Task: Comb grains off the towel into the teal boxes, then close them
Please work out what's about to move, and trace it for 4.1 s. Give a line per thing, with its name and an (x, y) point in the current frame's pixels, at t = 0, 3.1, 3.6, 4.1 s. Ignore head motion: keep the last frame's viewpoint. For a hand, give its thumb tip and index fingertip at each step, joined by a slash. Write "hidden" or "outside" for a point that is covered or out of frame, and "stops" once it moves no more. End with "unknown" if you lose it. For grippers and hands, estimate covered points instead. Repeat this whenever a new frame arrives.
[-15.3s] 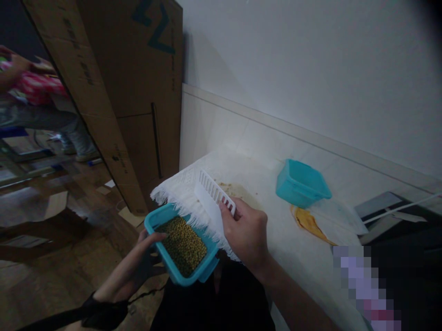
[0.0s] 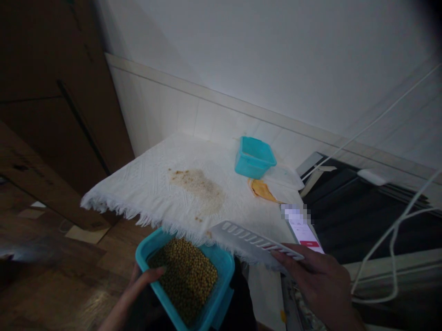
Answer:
white slotted plastic comb: (254, 245) (210, 186) (210, 195) (216, 185)
left hand: (171, 257)/(167, 243) (160, 268)/(149, 248) unknown
right hand: (274, 246)/(270, 250) (225, 187)/(226, 191) (221, 195)/(226, 199) (226, 181)/(232, 182)

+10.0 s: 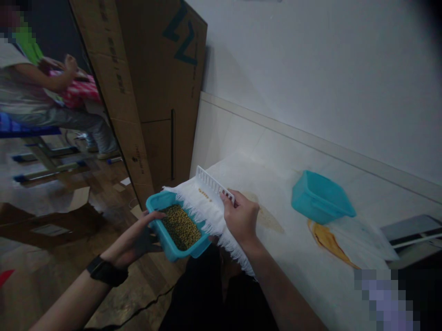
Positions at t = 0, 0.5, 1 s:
white slotted plastic comb: (213, 188) (206, 193) (235, 177)
right hand: (224, 194)/(218, 193) (220, 198)/(212, 198) (242, 183)/(239, 182)

